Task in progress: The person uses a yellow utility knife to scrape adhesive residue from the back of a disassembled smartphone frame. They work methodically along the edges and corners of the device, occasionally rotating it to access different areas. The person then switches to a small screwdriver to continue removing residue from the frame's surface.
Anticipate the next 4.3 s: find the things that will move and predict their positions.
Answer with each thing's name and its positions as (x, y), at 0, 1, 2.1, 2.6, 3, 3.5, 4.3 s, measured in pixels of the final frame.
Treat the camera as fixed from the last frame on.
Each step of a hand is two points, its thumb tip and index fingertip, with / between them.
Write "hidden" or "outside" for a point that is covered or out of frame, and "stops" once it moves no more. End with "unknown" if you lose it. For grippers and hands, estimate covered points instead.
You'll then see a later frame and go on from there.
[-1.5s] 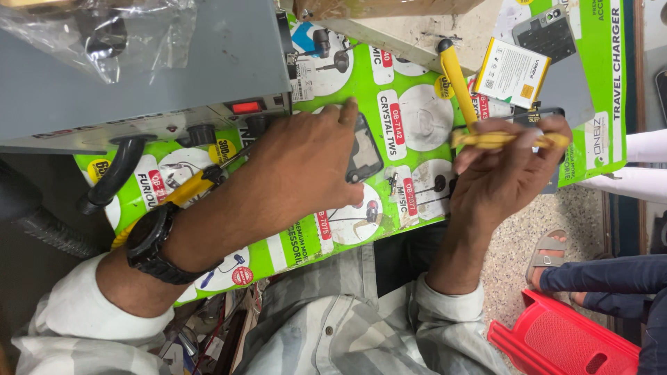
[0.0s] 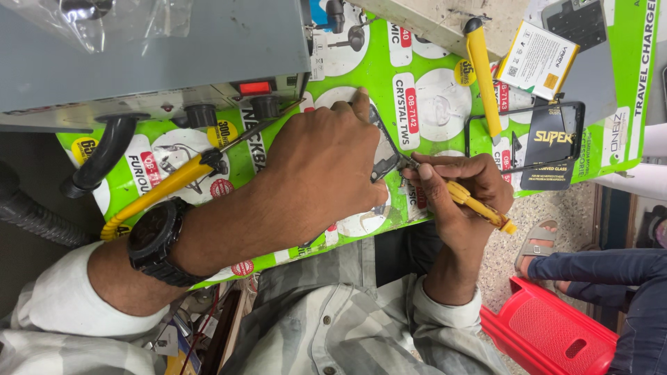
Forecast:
yellow precision screwdriver: (461, 195) (440, 202) (450, 205) (433, 196) (434, 188) (432, 184) (428, 168)
left hand: (372, 190)/(351, 108) (369, 189)/(350, 118) (372, 189)/(355, 149) (372, 188)/(351, 137) (372, 191)/(353, 149) stops
right hand: (429, 168)/(443, 172) (406, 172)/(419, 178) (418, 170)/(431, 179) (401, 167)/(420, 175) (401, 157)/(420, 164) (396, 154)/(416, 162) (393, 144)/(413, 150)

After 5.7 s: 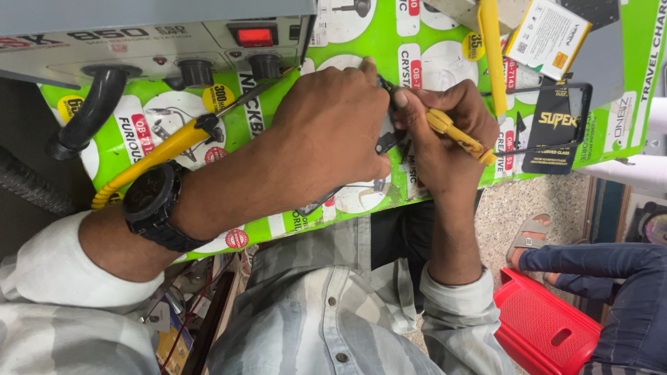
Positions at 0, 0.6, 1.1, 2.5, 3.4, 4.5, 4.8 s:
yellow precision screwdriver: (442, 123) (495, 126) (563, 91) (597, 160) (620, 154) (614, 146) (600, 299)
dark grey smartphone frame: (386, 135) (392, 138) (433, 79) (474, 153) (518, 163) (498, 87) (485, 68)
left hand: (375, 163)/(360, 111) (383, 166)/(365, 98) (459, 75)/outside (512, 117)/(564, 4) (489, 116)/outside (464, 62)/outside (455, 43)/outside
right hand: (402, 94)/(424, 106) (479, 91)/(483, 99) (487, 58)/(546, 43) (524, 115)/(580, 125) (542, 157)/(604, 125) (577, 128)/(598, 114) (605, 297)/(553, 272)

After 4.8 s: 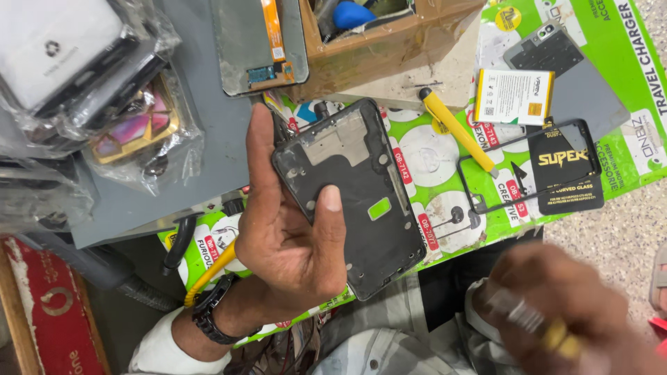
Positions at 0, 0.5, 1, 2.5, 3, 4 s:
yellow precision screwdriver: (558, 337) hidden hidden (454, 251) stops
dark grey smartphone frame: (352, 198) (348, 202) (351, 203) (375, 213) (374, 209) (371, 221)
left hand: (329, 191)/(251, 118) (327, 206)/(244, 126) (336, 204)/(259, 125) (367, 201)/(348, 181) (369, 194)/(350, 166) (365, 198)/(351, 174)
right hand: (547, 335)/(521, 317) outside/(487, 369) outside/(464, 373) (424, 229)/(433, 226) (423, 230)/(432, 222) (425, 223)/(432, 221)

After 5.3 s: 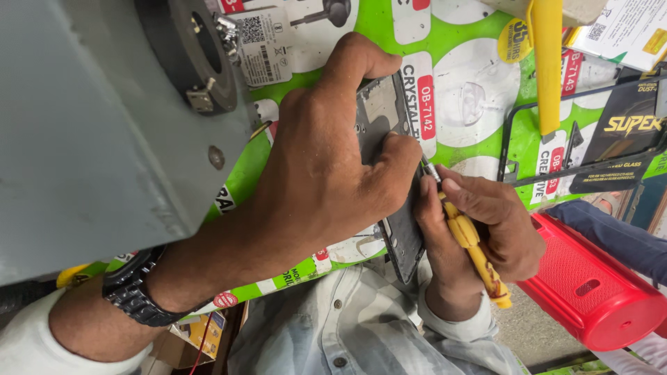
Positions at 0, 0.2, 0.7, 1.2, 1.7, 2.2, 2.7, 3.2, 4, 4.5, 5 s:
yellow precision screwdriver: (463, 230) (461, 227) (470, 233) (465, 213) (467, 232) (465, 202) (478, 229) (466, 235) (457, 212) (476, 205) (467, 229)
dark grey smartphone frame: (394, 182) (392, 182) (397, 178) (397, 177) (398, 178) (400, 182) (392, 157) (393, 155) (394, 162) stops
left hand: (393, 132)/(387, 73) (386, 132)/(381, 74) (390, 130)/(387, 76) (399, 130)/(395, 68) (392, 132)/(386, 75) (396, 128)/(392, 70) (393, 125)/(393, 67) (392, 133)/(397, 68) (396, 135)/(394, 76) (402, 129)/(401, 68) (398, 137)/(404, 84)
right hand: (430, 177)/(458, 188) (428, 172)/(451, 181) (436, 180)/(458, 183) (431, 171)/(448, 182) (434, 177)/(456, 189) (435, 164)/(448, 176) (445, 189)/(469, 183) (426, 190)/(448, 191) (420, 162)/(448, 158) (434, 151)/(457, 157) (426, 179)/(451, 181)

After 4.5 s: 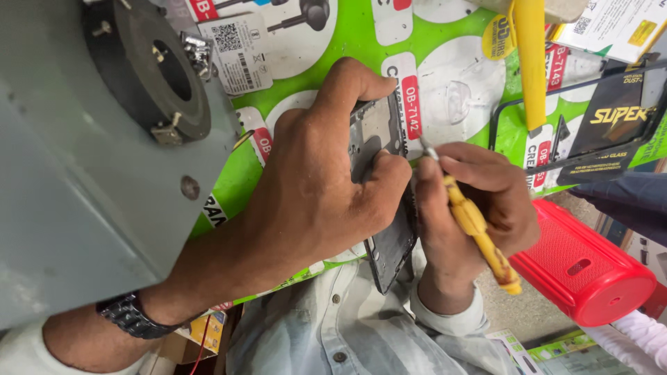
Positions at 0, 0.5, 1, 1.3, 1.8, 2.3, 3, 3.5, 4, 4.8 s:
yellow precision screwdriver: (468, 218) (459, 240) (444, 236) (440, 230) (466, 236) (456, 236) (443, 235) (440, 225) (446, 227) (457, 234)
dark grey smartphone frame: (381, 190) (384, 186) (382, 181) (381, 181) (380, 186) (384, 182) (381, 179) (382, 175) (380, 180) (376, 177)
left hand: (388, 150)/(386, 86) (385, 156)/(389, 101) (387, 159)/(389, 102) (389, 154)/(392, 97) (386, 160)/(391, 101) (397, 162)/(393, 102) (393, 158)/(393, 99) (394, 150)/(391, 96) (394, 156)/(389, 105) (386, 155)/(387, 96)
right hand: (426, 160)/(449, 167) (418, 188)/(444, 189) (405, 188)/(439, 187) (402, 179)/(434, 181) (425, 176)/(456, 182) (414, 181)/(448, 185) (402, 189)/(434, 189) (401, 177)/(432, 179) (404, 171)/(435, 180) (409, 176)/(441, 177)

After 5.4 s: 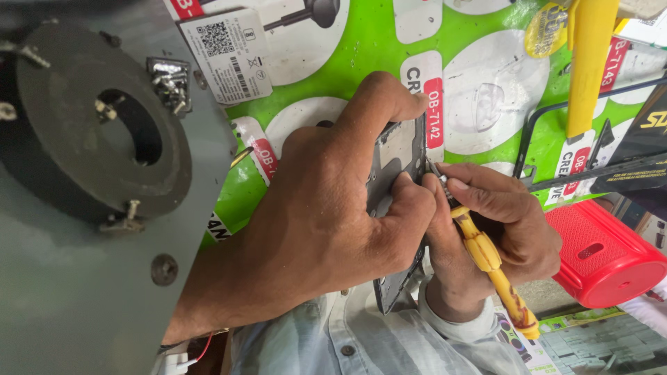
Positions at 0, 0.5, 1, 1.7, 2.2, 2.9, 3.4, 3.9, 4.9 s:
yellow precision screwdriver: (482, 251) (471, 245) (486, 249) (470, 247) (513, 242) (473, 254) (467, 262) (460, 252) (486, 248)
dark grey smartphone frame: (396, 203) (398, 205) (400, 210) (398, 202) (409, 216) (411, 211) (405, 208) (399, 206) (410, 209)
left hand: (415, 176)/(417, 108) (414, 181)/(415, 121) (412, 185)/(420, 120) (418, 179)/(411, 130) (417, 186)/(432, 122) (416, 183)/(427, 109) (413, 185)/(421, 108) (411, 180)/(419, 114) (417, 171)/(426, 110)
right hand: (430, 183)/(468, 187) (423, 175)/(459, 182) (436, 176)/(467, 183) (420, 174)/(449, 184) (457, 176)/(493, 180) (440, 201)/(466, 204) (438, 204)/(466, 218) (430, 202)/(461, 216) (453, 189)/(482, 188)

